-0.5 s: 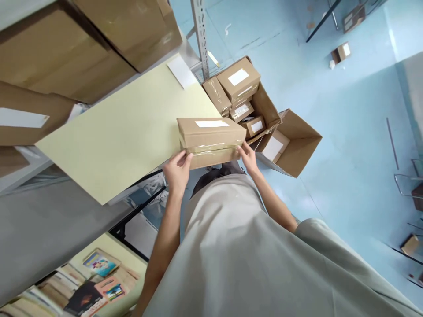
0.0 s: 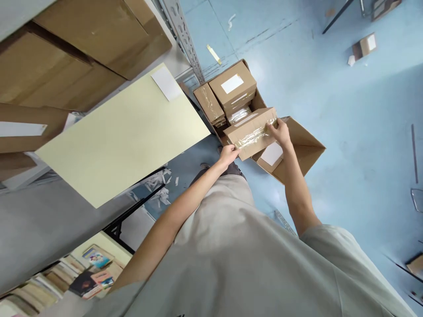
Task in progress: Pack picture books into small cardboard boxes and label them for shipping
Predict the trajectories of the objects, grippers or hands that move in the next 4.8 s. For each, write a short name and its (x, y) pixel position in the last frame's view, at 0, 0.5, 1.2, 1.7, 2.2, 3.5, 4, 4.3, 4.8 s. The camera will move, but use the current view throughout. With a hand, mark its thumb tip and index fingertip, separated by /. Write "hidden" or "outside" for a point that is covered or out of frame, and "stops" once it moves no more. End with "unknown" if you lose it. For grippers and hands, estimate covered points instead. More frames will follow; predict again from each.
small sealed cardboard box with white label: (251, 133) (241, 121) (200, 157) hidden hidden hidden hidden hidden hidden
left hand: (243, 149)/(241, 150) (236, 143)/(231, 143) (128, 198)/(140, 188) (74, 297)/(87, 276) outside/(84, 307) (98, 289)/(104, 289) (101, 283)/(103, 289) (85, 298)/(86, 298) outside
right hand: (265, 122)/(270, 124) (247, 117)/(249, 117) (143, 160)/(151, 147) (75, 265)/(85, 251) outside/(65, 299) outside outside outside outside

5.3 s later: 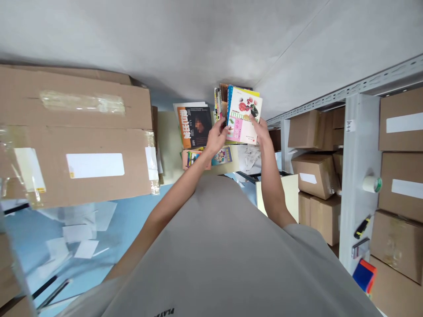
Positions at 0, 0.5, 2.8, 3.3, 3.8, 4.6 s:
left hand: (231, 125)/(227, 118) (227, 123)/(224, 115) (216, 138)/(216, 126) (199, 135)/(192, 130) (193, 143)/(184, 135) (227, 132)/(228, 125)
right hand: (247, 112)/(248, 116) (254, 116)/(253, 121) (251, 118)/(248, 122) (258, 120)/(259, 117) (247, 132)/(255, 124) (249, 121)/(248, 122)

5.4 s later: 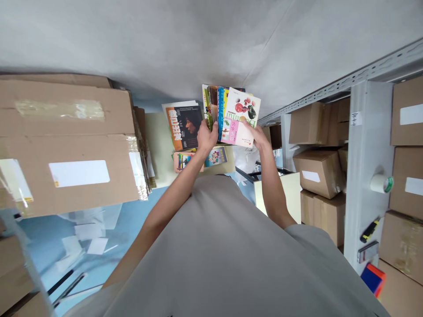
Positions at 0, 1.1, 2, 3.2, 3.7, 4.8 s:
bunch of books with white and pink top cover: (239, 118) (257, 116) (234, 119) (237, 117) (239, 118) (224, 111)
dark brown book with white Chinese title: hidden (162, 97) (185, 125) (183, 124) (183, 124) (187, 125)
lime green picture book: (207, 106) (127, 88) (164, 122) (166, 128) stops
left hand: (216, 122)/(210, 119) (158, 112)/(156, 122) (177, 129)/(174, 129) (220, 154)/(216, 134) (214, 133)/(213, 129) (193, 143)/(190, 134)
right hand: (242, 119)/(239, 119) (259, 120)/(253, 116) (233, 121)/(236, 120) (238, 118)/(237, 121) (240, 117)/(238, 123) (229, 114)/(239, 102)

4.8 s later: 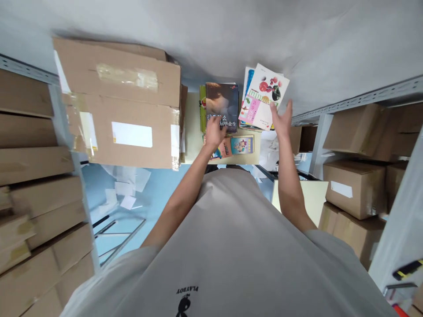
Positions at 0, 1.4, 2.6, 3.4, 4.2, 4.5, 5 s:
dark brown book with white Chinese title: (222, 107) (231, 104) (220, 109) stops
lime green picture book: (203, 108) (194, 81) (189, 140) (185, 140) (193, 151) (235, 188) (289, 236)
left hand: (224, 126)/(223, 117) (172, 98)/(171, 103) (150, 141)/(149, 130) (160, 152)/(158, 133) (156, 157)/(168, 143) (216, 187)/(213, 181) (282, 235)/(272, 220)
right hand: (270, 101)/(281, 90) (210, 117)/(211, 122) (195, 148)/(202, 143) (184, 149)/(195, 140) (195, 168)/(204, 157) (234, 210)/(239, 199) (289, 261)/(282, 247)

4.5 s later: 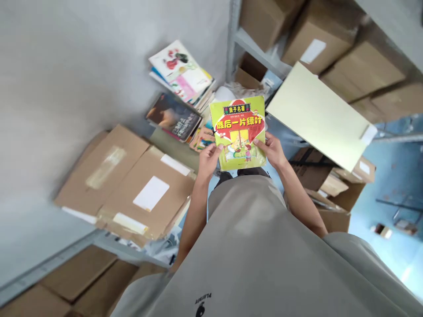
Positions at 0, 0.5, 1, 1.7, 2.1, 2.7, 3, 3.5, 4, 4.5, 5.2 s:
lime green picture book: (239, 133) (319, 111) (355, 98) (351, 101) (335, 99) (336, 79) (344, 79) (357, 72) (359, 88) (360, 96) (370, 109)
left hand: (225, 144)/(223, 150) (307, 115)/(292, 122) (352, 98)/(330, 107) (360, 105)/(342, 117) (341, 105)/(330, 115) (322, 108)/(325, 108) (322, 81)/(312, 80) (359, 70)/(336, 83) (356, 115)/(361, 111) (347, 105)/(339, 98) (361, 107)/(342, 115)
right hand: (253, 140)/(252, 136) (336, 121)/(323, 125) (367, 108)/(352, 111) (346, 110)/(344, 103) (334, 107)/(330, 101) (334, 85)/(334, 83) (356, 77)/(344, 89) (360, 84)/(352, 88) (370, 92)/(354, 98) (379, 96)/(360, 99) (388, 108)/(369, 112)

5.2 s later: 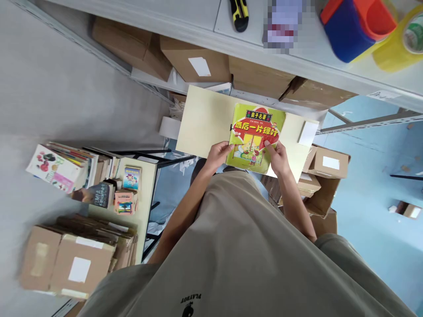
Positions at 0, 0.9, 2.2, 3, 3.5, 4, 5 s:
lime green picture book: (256, 138) (235, 122) (200, 120) (196, 110) (198, 116) (197, 111) (190, 112)
left hand: (237, 144)/(236, 148) (222, 131)/(225, 125) (186, 120)/(191, 118) (191, 119)/(189, 119) (199, 123)/(193, 120) (193, 114)/(188, 116) (163, 142)/(161, 141)
right hand: (265, 140)/(261, 139) (245, 130)/(241, 131) unknown

